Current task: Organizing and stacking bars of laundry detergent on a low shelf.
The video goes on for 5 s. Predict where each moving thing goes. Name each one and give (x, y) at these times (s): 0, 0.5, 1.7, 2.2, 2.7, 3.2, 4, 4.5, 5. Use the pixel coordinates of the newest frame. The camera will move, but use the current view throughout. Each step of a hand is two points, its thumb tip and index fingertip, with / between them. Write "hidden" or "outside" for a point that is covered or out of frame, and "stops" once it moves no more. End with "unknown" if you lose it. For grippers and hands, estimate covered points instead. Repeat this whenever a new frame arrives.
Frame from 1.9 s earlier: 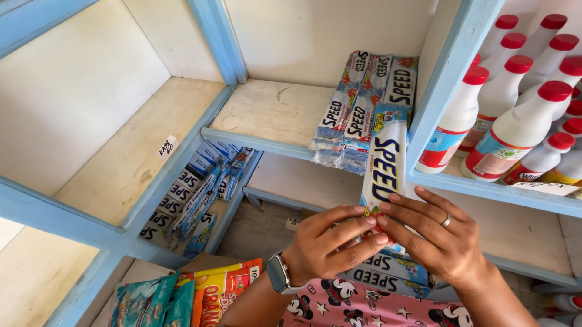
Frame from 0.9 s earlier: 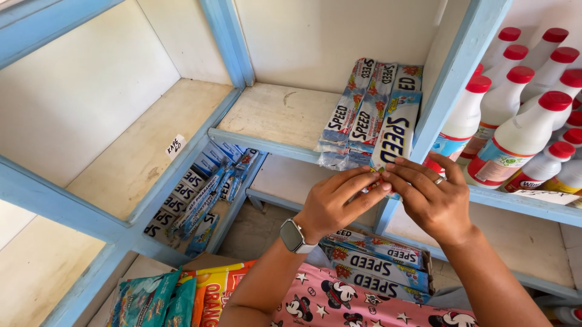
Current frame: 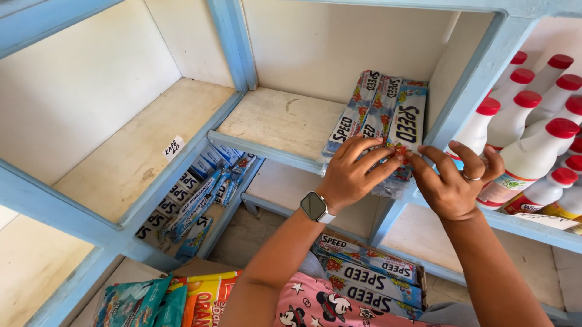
Speed detergent bar: (407, 123) (405, 120) (418, 115) (418, 113) (419, 108) (416, 110) (423, 112) (410, 128) (410, 128)
left hand: (388, 166)/(400, 157) (387, 164)/(397, 157) (394, 157)/(404, 146) (392, 155)/(407, 142) (394, 153)/(408, 140) (392, 155)/(405, 142) (398, 173)/(408, 146) (413, 194)/(411, 155) (405, 202)/(391, 166)
right hand: (415, 159)/(414, 157) (419, 155)/(414, 157) (414, 163)/(421, 157) (415, 164)/(425, 151) (427, 155)/(424, 152) (414, 159)/(417, 151) (418, 169)/(420, 155) (421, 196)/(428, 179) (423, 249)/(427, 234)

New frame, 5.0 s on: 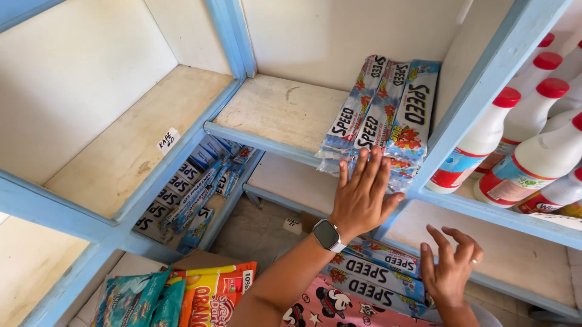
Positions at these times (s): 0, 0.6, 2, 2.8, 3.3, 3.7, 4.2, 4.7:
Speed detergent bar: (380, 253) (380, 253) (376, 243) (380, 244) (418, 247) (467, 296) (354, 235) (331, 224)
left hand: (405, 195)/(391, 157) (354, 153)/(328, 120) (333, 231)/(332, 233) (335, 231)/(336, 232) (361, 239)/(356, 226) (363, 296)/(377, 288) outside/(353, 315) (323, 320)/(299, 259)
right hand: (424, 243)/(429, 227) (421, 254)/(427, 238) (403, 267)/(408, 260) (420, 252)/(419, 258) (479, 257)/(475, 250) unknown

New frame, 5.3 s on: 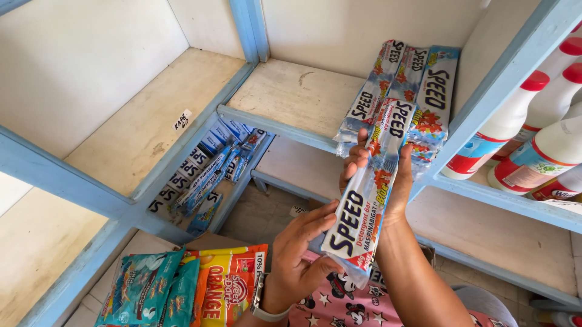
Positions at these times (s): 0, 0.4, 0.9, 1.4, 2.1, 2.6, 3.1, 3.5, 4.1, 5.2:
Speed detergent bar: (371, 186) (380, 169) (391, 154) (395, 149) (398, 141) (405, 115) (404, 108) (403, 103) (402, 99) (409, 90)
left hand: (346, 268)/(332, 214) (351, 236)/(342, 196) (377, 247)/(378, 209) (381, 248)/(381, 225) (368, 211)/(382, 187) (367, 179)/(384, 162) (370, 177)/(372, 156) (370, 170)/(374, 153) (372, 154)/(378, 141) (384, 137)/(386, 125)
right hand: (416, 147)/(363, 133) (412, 143)/(368, 131) (400, 151)/(373, 134) (405, 149)/(376, 136) (404, 146)/(378, 130) (405, 186)/(418, 162) (373, 184)/(381, 159) (374, 173)/(381, 149) (380, 156)/(386, 133) (392, 137)/(397, 120)

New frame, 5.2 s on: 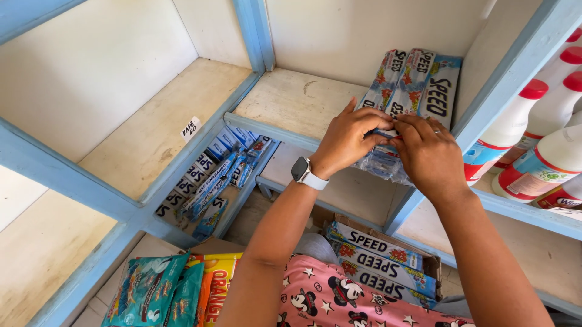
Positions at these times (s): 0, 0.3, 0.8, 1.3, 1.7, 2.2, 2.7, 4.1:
Speed detergent bar: (409, 94) (408, 92) (410, 93) (408, 93) (386, 109) stops
left hand: (385, 140)/(387, 129) (384, 140)/(388, 127) (385, 139)/(386, 120) (383, 143)/(382, 115) (372, 185)/(365, 162) (353, 239)/(357, 235) (342, 246)/(344, 239) (344, 249)/(339, 250)
right hand: (393, 141)/(399, 124) (390, 141)/(397, 121) (391, 140)/(396, 119) (394, 156)/(398, 131) (390, 211)/(395, 187) (402, 271)/(400, 257) (423, 269)/(421, 263) (425, 280)/(418, 271)

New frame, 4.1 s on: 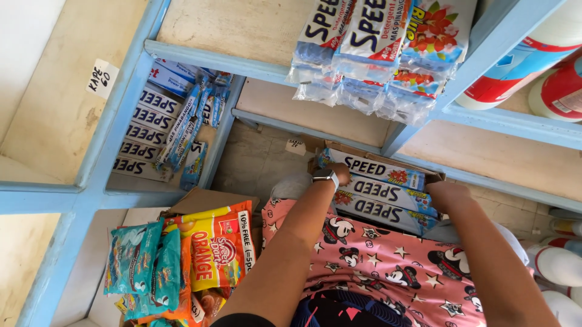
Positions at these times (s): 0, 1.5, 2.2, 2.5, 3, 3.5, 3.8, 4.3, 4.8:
Speed detergent bar: (382, 193) (502, 293) (219, 207) (217, 213) (171, 197) (122, 225) (150, 163) (162, 74) (212, 29)
left hand: (346, 178)/(341, 179) (384, 234)/(396, 217) (287, 249)/(272, 221) (287, 241)/(268, 212) (238, 193)/(235, 183) (252, 173)/(246, 162) (265, 152)/(254, 139) (285, 92)/(275, 86) (281, 90)/(281, 72)
right hand: (434, 203)/(426, 194) outside/(571, 247) (337, 181)/(277, 165) (327, 144)/(271, 151) (335, 94)/(279, 87) (319, 197)/(323, 162) (306, 164)/(280, 148) (307, 99)/(284, 88) (318, 91)/(301, 78)

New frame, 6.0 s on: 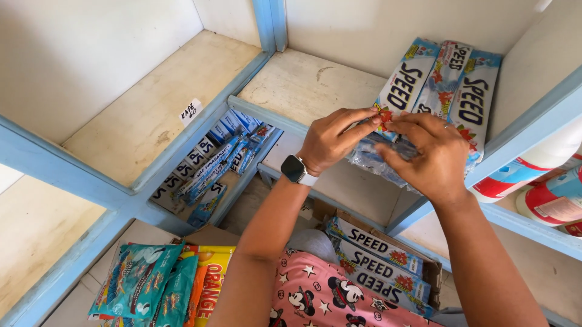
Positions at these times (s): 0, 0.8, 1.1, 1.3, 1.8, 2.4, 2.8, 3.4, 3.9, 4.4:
Speed detergent bar: (405, 88) (413, 87) (419, 84) (421, 85) (419, 80) (413, 126) stops
Speed detergent bar: (378, 268) (378, 268) (378, 268) (378, 268) (378, 268) (378, 268) (378, 268) (378, 268) (385, 265) (396, 254)
left hand: (370, 128)/(378, 119) (374, 107)/(386, 100) (379, 105)/(389, 95) (383, 100)/(392, 90) (382, 96)/(387, 88) (347, 192)/(350, 183) (315, 274)/(318, 264) (355, 242)/(351, 244) (356, 243)/(350, 248) (356, 244)/(349, 242)
right hand: (384, 143)/(394, 126) (391, 134)/(396, 130) (398, 126)/(403, 125) (398, 127)/(405, 123) (405, 160)/(407, 143) (464, 300)/(470, 297) outside (434, 254)/(430, 252) (425, 272)/(433, 283) (445, 272)/(453, 270)

